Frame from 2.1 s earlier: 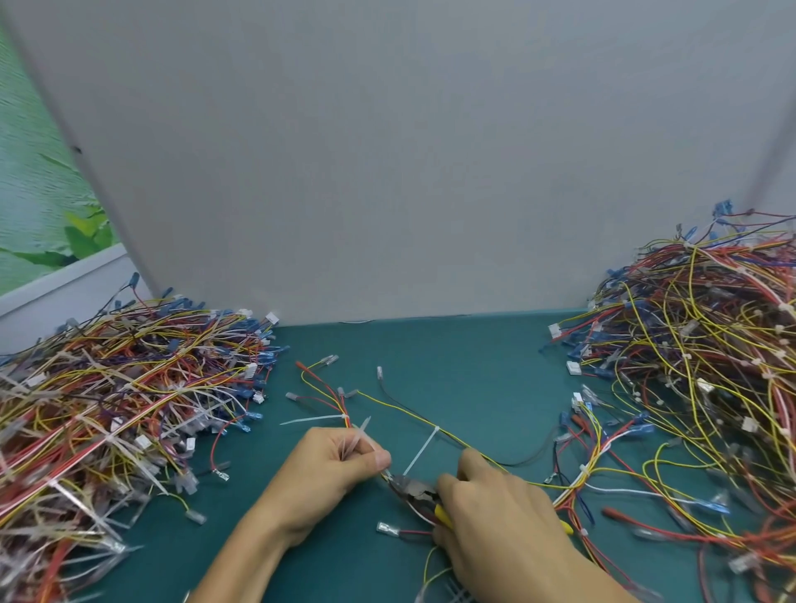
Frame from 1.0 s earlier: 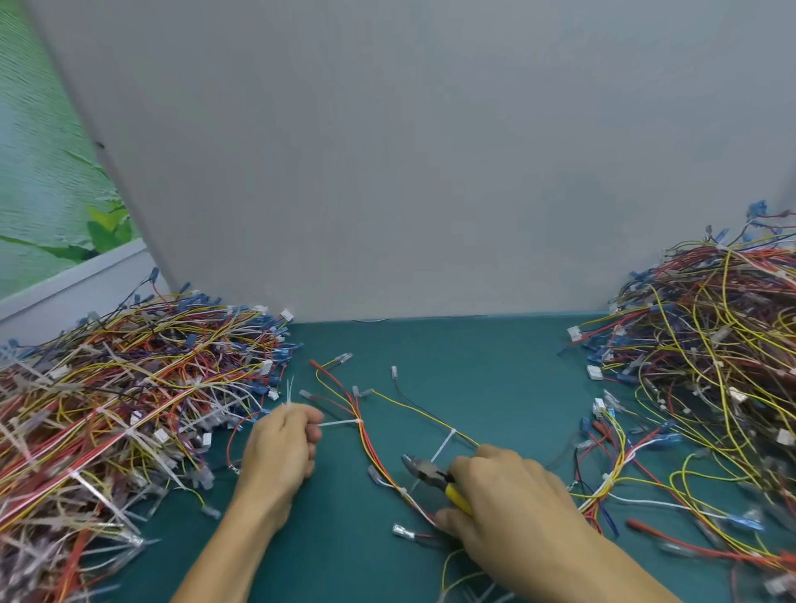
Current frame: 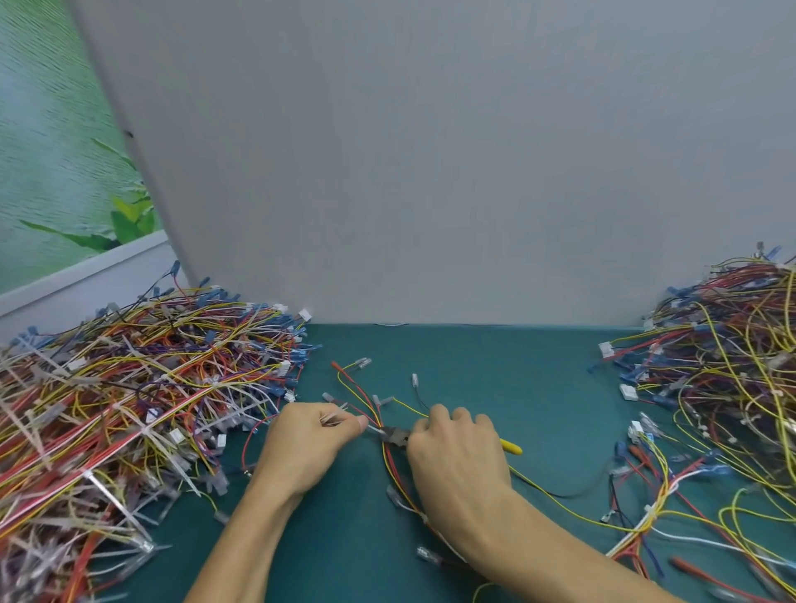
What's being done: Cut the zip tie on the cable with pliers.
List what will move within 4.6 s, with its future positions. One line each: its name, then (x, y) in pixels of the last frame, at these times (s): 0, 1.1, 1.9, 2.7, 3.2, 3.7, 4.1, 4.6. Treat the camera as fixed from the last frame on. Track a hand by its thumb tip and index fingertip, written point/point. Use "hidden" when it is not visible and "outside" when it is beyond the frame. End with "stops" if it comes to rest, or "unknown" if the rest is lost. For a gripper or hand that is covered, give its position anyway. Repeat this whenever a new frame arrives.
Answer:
yellow-handled cutting pliers: (405, 439) (397, 440) (541, 446) (516, 453) (517, 449) (512, 450) (506, 455) (500, 456)
multicolored cable bundle: (425, 522) (408, 496) (477, 561) stops
white zip tie tails: (336, 416) (339, 416) (413, 412) (446, 440) (452, 457) (441, 442) stops
left hand: (367, 415)/(362, 431) (368, 416)/(365, 429) (417, 422)/(437, 432) (450, 445)/(471, 427) (470, 450)/(486, 438) (460, 446)/(473, 443) stops
right hand: (414, 452)/(420, 430) (408, 450)/(413, 434) (608, 507)/(586, 480) (560, 479)/(554, 467) (567, 490)/(556, 476) (551, 458)/(544, 450) (548, 483)/(547, 466) (551, 500)/(546, 486)

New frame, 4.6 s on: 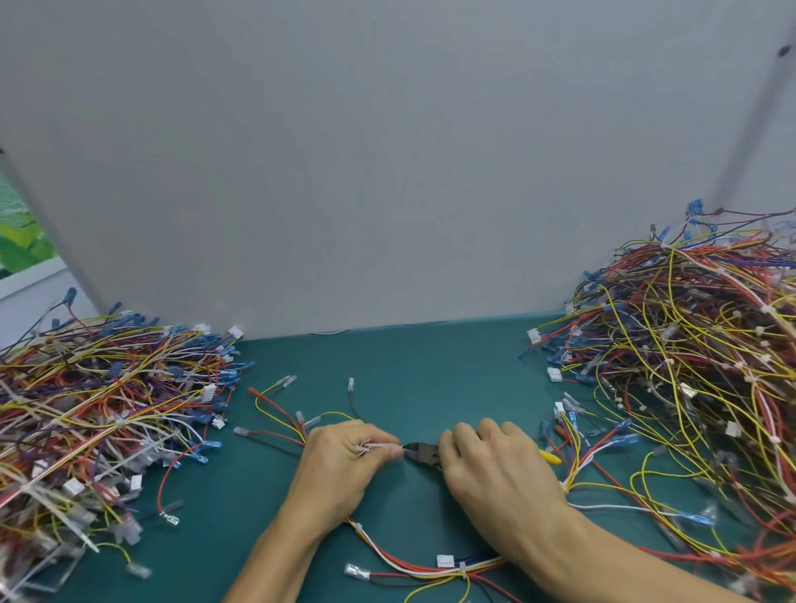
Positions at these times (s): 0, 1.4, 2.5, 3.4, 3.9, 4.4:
yellow-handled cutting pliers: (435, 455) (557, 461) (624, 332) (539, 336) (516, 410) (544, 399)
multicolored cable bundle: (413, 568) (441, 565) (455, 355) (470, 293) (410, 359) (364, 409)
left hand: (398, 448)/(403, 450) (363, 497)/(329, 483) (360, 373)/(351, 378) (459, 318)/(476, 309) unknown
right hand: (486, 491)/(479, 478) (549, 475)/(562, 468) (579, 309)/(597, 308) (483, 331)/(484, 319) (493, 356)/(489, 378) (515, 362)/(527, 352)

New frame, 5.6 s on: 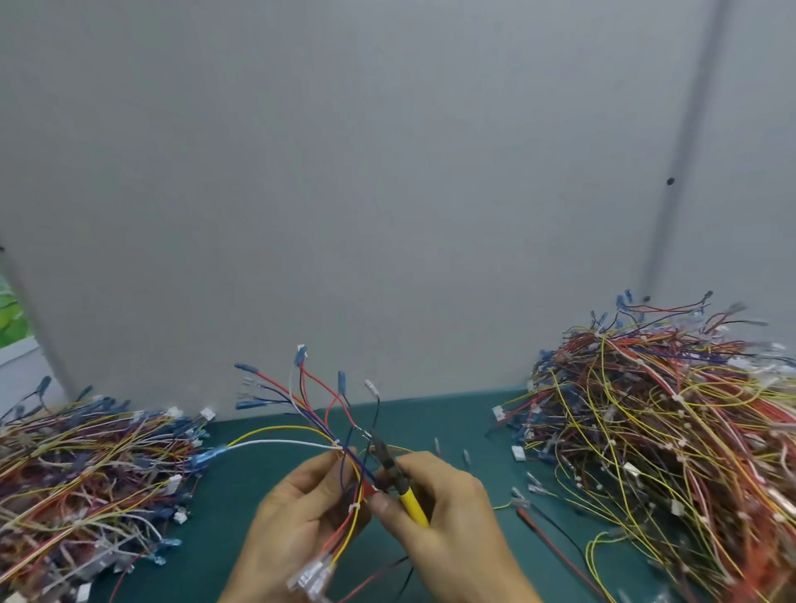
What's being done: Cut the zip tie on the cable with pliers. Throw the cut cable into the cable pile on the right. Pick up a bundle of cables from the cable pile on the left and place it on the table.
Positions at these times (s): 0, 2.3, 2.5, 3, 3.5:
yellow-handled cutting pliers: (405, 495) (431, 467) (422, 569) (436, 558) (460, 478)
multicolored cable bundle: (348, 466) hidden hidden hidden (638, 417)
multicolored cable bundle: hidden hidden hidden (119, 466) (259, 562)
left hand: (353, 472)/(364, 457) (219, 452)/(225, 452) (95, 469)/(96, 486) (47, 474)/(94, 456) (400, 406)/(402, 406)
right hand: (368, 501)/(374, 486) (388, 477)/(415, 475) (384, 550)/(430, 559) (392, 555)/(432, 556) (417, 390)/(402, 419)

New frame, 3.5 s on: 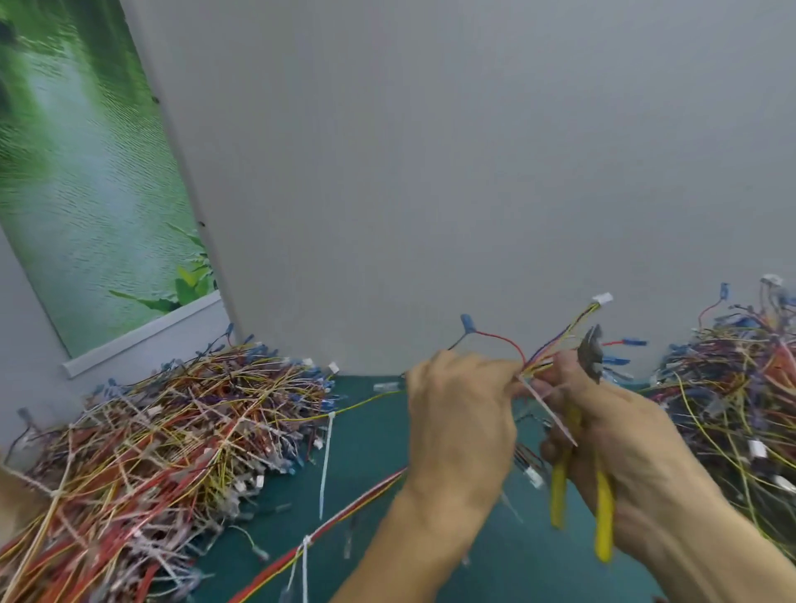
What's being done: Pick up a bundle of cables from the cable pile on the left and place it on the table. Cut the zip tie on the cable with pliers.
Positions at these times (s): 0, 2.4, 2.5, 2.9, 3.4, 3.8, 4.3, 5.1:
yellow-handled cutting pliers: (585, 441) (636, 418) (640, 406) (672, 454) (744, 509) (666, 476) (556, 458) (693, 526)
multicolored cable bundle: (400, 476) (457, 397) (475, 424) (530, 597) (540, 602) (535, 593) (459, 550) (464, 580)
right hand: (546, 355)/(525, 382) (626, 358)/(625, 352) (633, 340)/(637, 336) (615, 408)/(615, 404) (662, 421)/(664, 440) (644, 481)/(659, 483) (535, 476)/(554, 471) (640, 450)/(655, 476)

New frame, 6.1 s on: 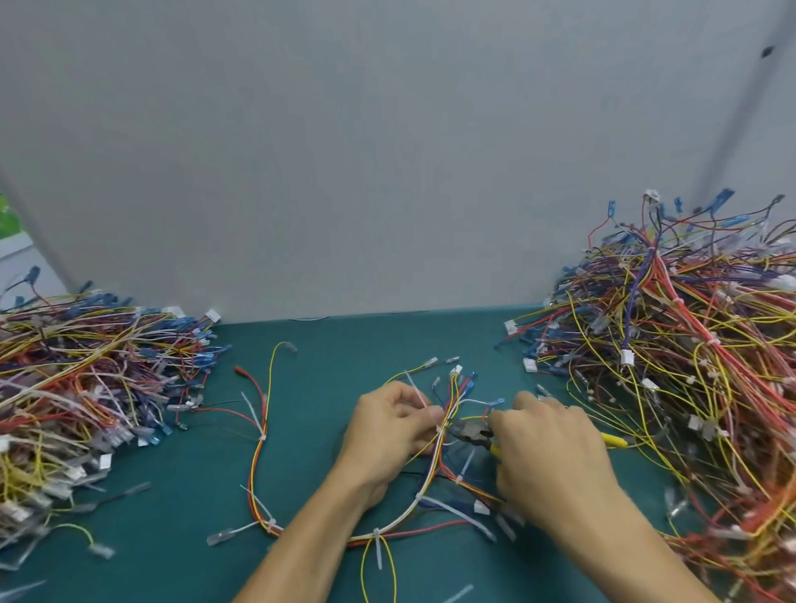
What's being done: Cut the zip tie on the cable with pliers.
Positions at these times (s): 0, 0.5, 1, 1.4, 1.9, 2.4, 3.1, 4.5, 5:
yellow-handled cutting pliers: (491, 440) (486, 446) (479, 449) (517, 441) (519, 483) (521, 491) (509, 479) (504, 482) (514, 468)
multicolored cable bundle: (379, 532) (381, 534) (381, 532) (388, 512) (401, 518) (391, 513) stops
white zip tie tails: (417, 392) (421, 395) (422, 395) (417, 385) (440, 403) (463, 420) (463, 423) (458, 422) (456, 423)
left hand: (438, 415)/(428, 412) (439, 412)/(434, 416) (441, 413)/(435, 419) (436, 394)/(435, 409) (485, 439)/(475, 442) (473, 431)/(460, 446) (472, 430)/(461, 444) (465, 429)/(456, 442) (467, 425)/(456, 440)
right hand: (507, 436)/(497, 420) (501, 439)/(492, 425) (504, 441)/(490, 435) (525, 437)/(527, 430) (512, 475)/(524, 463) (525, 483)/(547, 473) (508, 468)/(517, 459) (514, 472)/(510, 461) (515, 451)/(508, 435)

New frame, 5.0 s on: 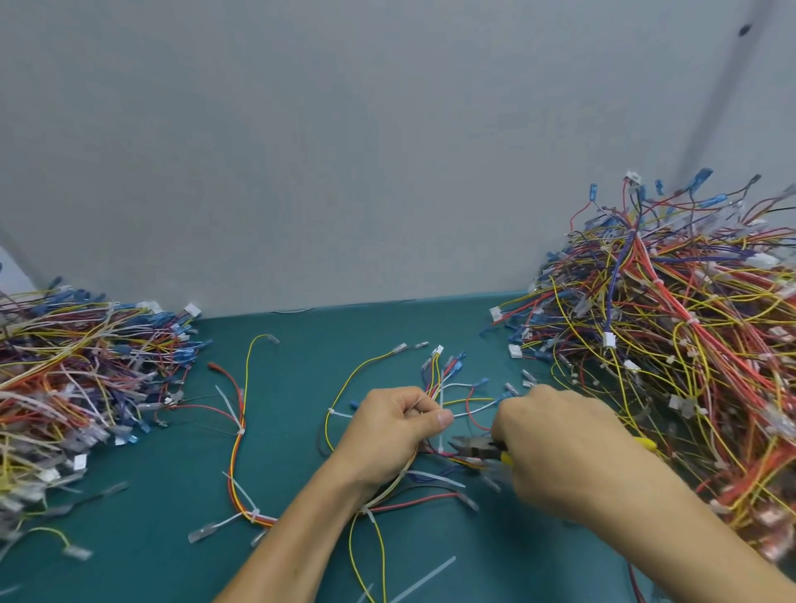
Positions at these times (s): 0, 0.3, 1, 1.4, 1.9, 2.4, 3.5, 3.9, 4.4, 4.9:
yellow-handled cutting pliers: (498, 453) (488, 455) (481, 466) (491, 440) (469, 472) (451, 480) (456, 474) (452, 501) (423, 499) (412, 495)
multicolored cable bundle: (373, 502) (373, 501) (370, 503) (363, 507) (384, 490) (381, 490) (368, 500) (364, 505) (362, 502) (357, 504)
white zip tie tails: (440, 410) (441, 411) (435, 412) (365, 346) (389, 427) (387, 427) (355, 391) (354, 447) (348, 458) (349, 457)
left hand: (451, 412)/(440, 427) (449, 412)/(440, 426) (443, 409)/(433, 423) (371, 365)/(389, 375) (402, 432)/(390, 454) (397, 433)/(388, 465) (353, 404)/(379, 422) (360, 528)/(363, 473) (362, 474)/(349, 498) (362, 472)/(352, 497)
right hand: (498, 436)/(491, 420) (491, 439)/(485, 424) (485, 452)/(480, 439) (467, 455)/(496, 433) (468, 460)/(465, 443) (457, 470)/(449, 453) (441, 462)/(443, 443) (461, 522)/(448, 491) (486, 567)/(461, 528) (439, 482)/(421, 479)

